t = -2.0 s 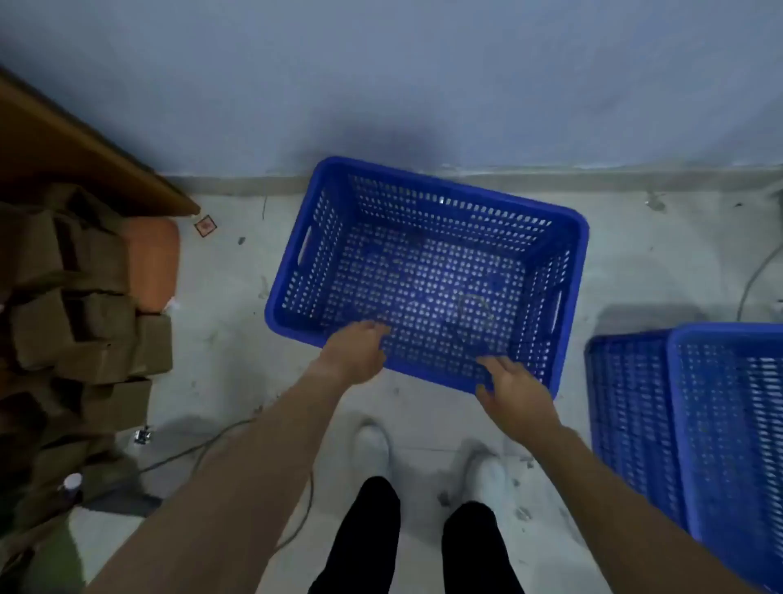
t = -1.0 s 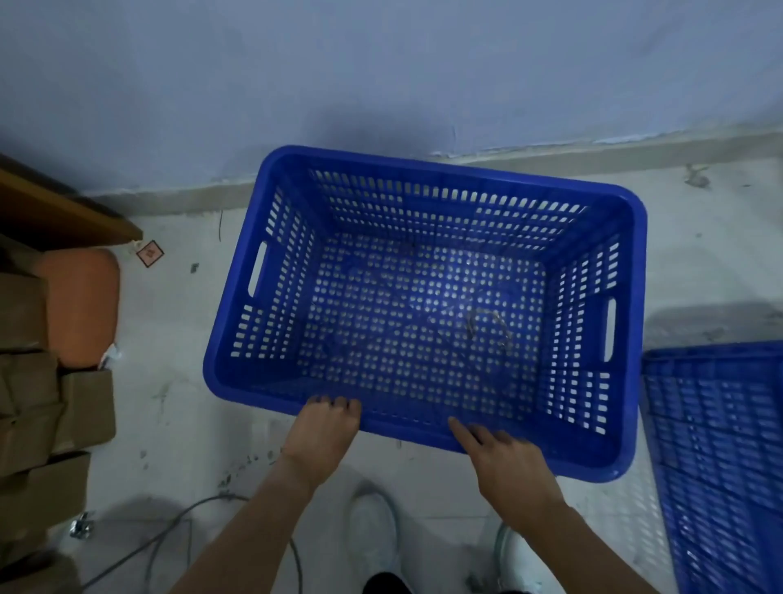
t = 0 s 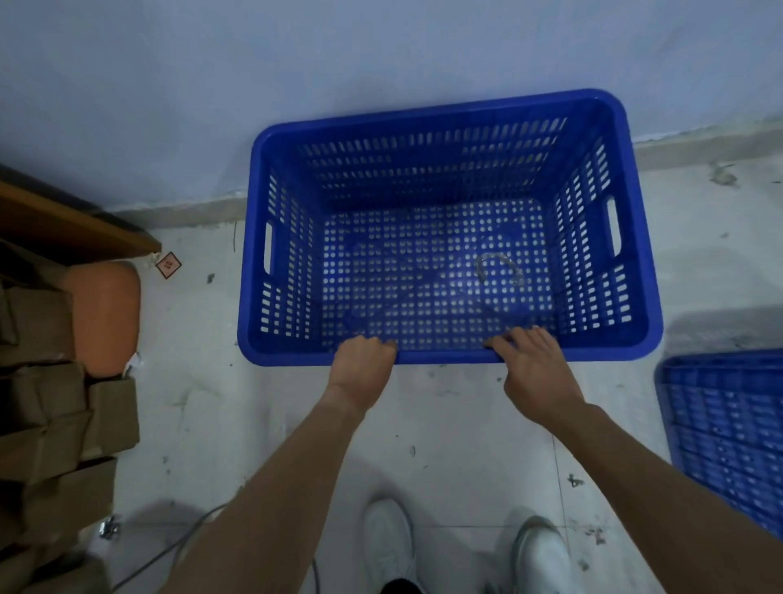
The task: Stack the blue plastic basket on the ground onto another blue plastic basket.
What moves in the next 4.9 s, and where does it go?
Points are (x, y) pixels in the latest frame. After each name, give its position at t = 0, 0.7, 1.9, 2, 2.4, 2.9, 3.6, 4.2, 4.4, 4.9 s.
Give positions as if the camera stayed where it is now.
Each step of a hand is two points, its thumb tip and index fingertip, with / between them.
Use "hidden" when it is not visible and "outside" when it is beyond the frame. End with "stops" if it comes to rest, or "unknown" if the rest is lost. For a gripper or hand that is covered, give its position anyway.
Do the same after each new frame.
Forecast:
blue plastic basket: (443, 242) (431, 248) (398, 242) stops
blue plastic basket: (732, 435) (732, 435) (732, 435) (732, 435) (732, 435) (732, 435) (732, 435) (696, 433) (686, 430) (669, 444)
left hand: (369, 361)/(378, 353) (435, 355)/(432, 318) (505, 426)/(484, 385) (595, 454)/(560, 407) unknown
right hand: (515, 377)/(492, 348) (555, 340)/(543, 316) (717, 474)/(707, 417) outside unknown

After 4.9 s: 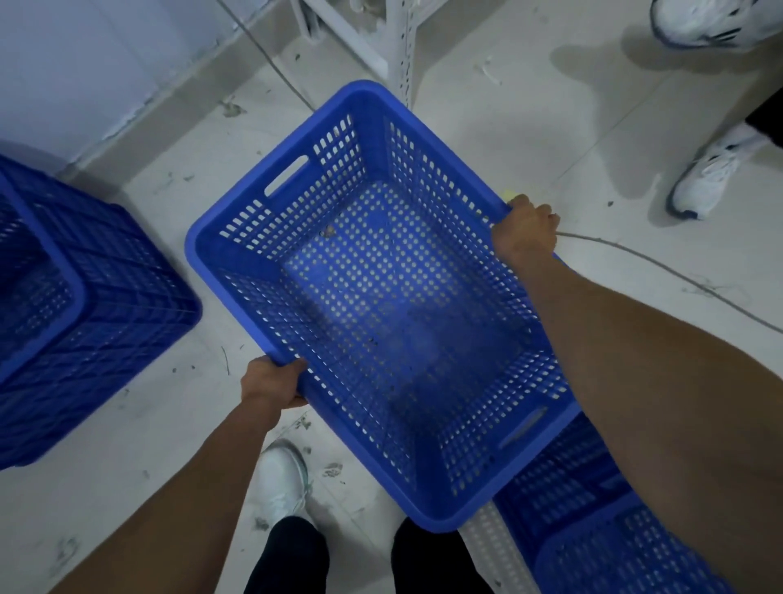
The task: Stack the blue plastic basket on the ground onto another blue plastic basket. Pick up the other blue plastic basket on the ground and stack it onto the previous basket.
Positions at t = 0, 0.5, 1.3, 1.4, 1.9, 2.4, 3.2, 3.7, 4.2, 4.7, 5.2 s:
blue plastic basket: (391, 306) (377, 329) hidden hidden hidden hidden outside outside outside outside outside
left hand: (303, 364)/(290, 367) (207, 413)/(200, 412) unknown
right hand: (503, 225)/(515, 210) (539, 160)/(548, 155) unknown

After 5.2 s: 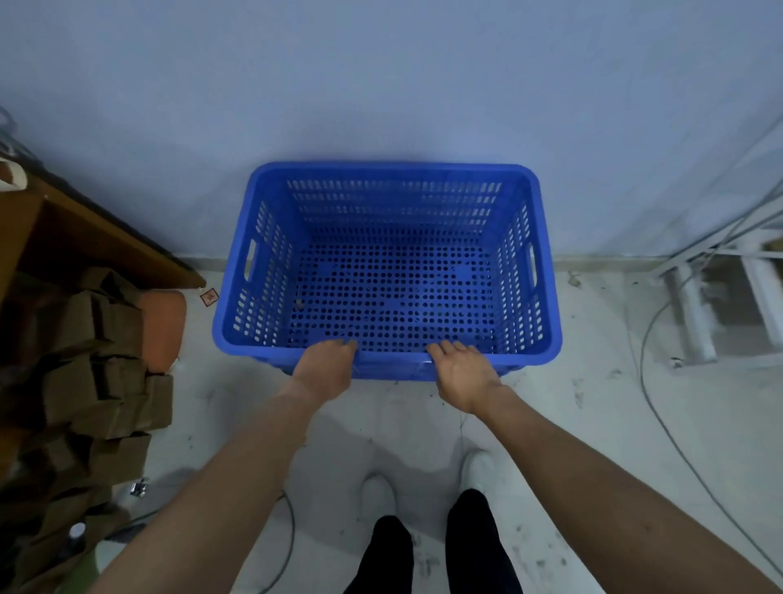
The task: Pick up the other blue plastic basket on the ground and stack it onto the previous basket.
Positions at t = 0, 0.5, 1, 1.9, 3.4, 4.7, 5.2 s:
blue plastic basket: (389, 269) (392, 277) (395, 268) (387, 268) (360, 250) stops
left hand: (345, 361)/(350, 348) (336, 360)/(346, 351) (344, 349)/(354, 337) (356, 354)/(359, 338) outside outside outside
right hand: (445, 374)/(432, 347) (430, 361)/(427, 344) (431, 352)/(436, 341) (426, 356)/(449, 340) outside outside outside

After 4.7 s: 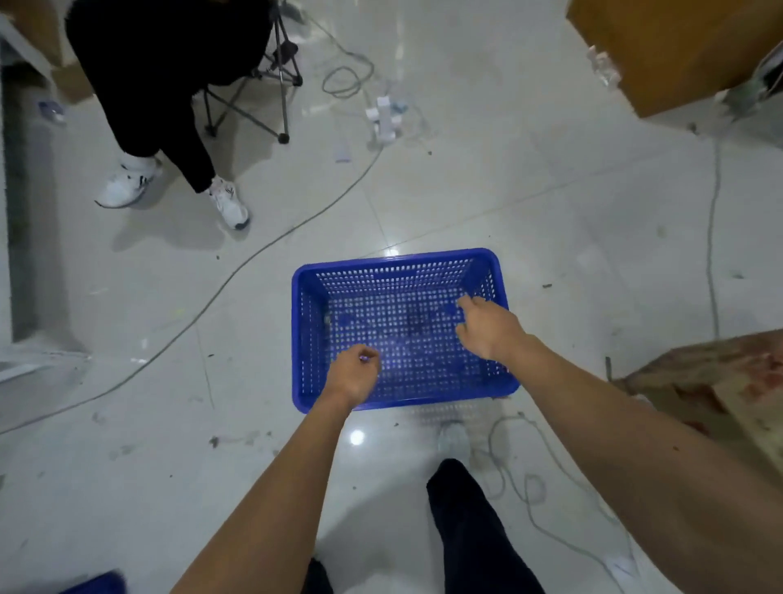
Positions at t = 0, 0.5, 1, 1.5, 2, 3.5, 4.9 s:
blue plastic basket: (401, 328) (401, 328) (397, 334) (401, 339) (401, 341) outside hidden
left hand: (377, 361)/(382, 361) (406, 368)/(409, 380) (388, 391)/(395, 410) (391, 398)/(393, 398) (390, 408)/(391, 408) outside unknown
right hand: (460, 321)/(461, 303) (451, 301)/(448, 290) (411, 292)/(408, 277) (402, 274)/(397, 254) (409, 269)/(406, 256) outside unknown

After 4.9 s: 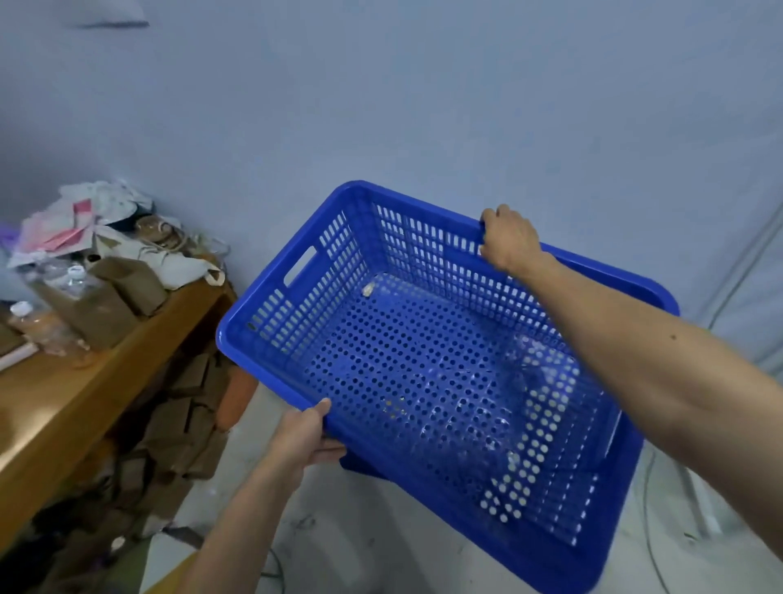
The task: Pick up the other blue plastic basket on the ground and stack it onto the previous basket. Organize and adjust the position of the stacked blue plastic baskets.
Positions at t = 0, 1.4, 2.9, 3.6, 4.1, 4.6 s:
blue plastic basket: (447, 380) (433, 320) (422, 296) (424, 294) (423, 295) (418, 295)
left hand: (329, 399)/(338, 406) (378, 340)/(379, 359) (352, 340)/(353, 339) (348, 349)/(356, 335) (358, 362)/(357, 339) (351, 329)/(344, 329)
right hand: (492, 241)/(492, 226) (437, 238)/(436, 228) (457, 363)/(473, 353) (454, 359)/(470, 359) (452, 364)/(473, 356) (463, 354)/(484, 362)

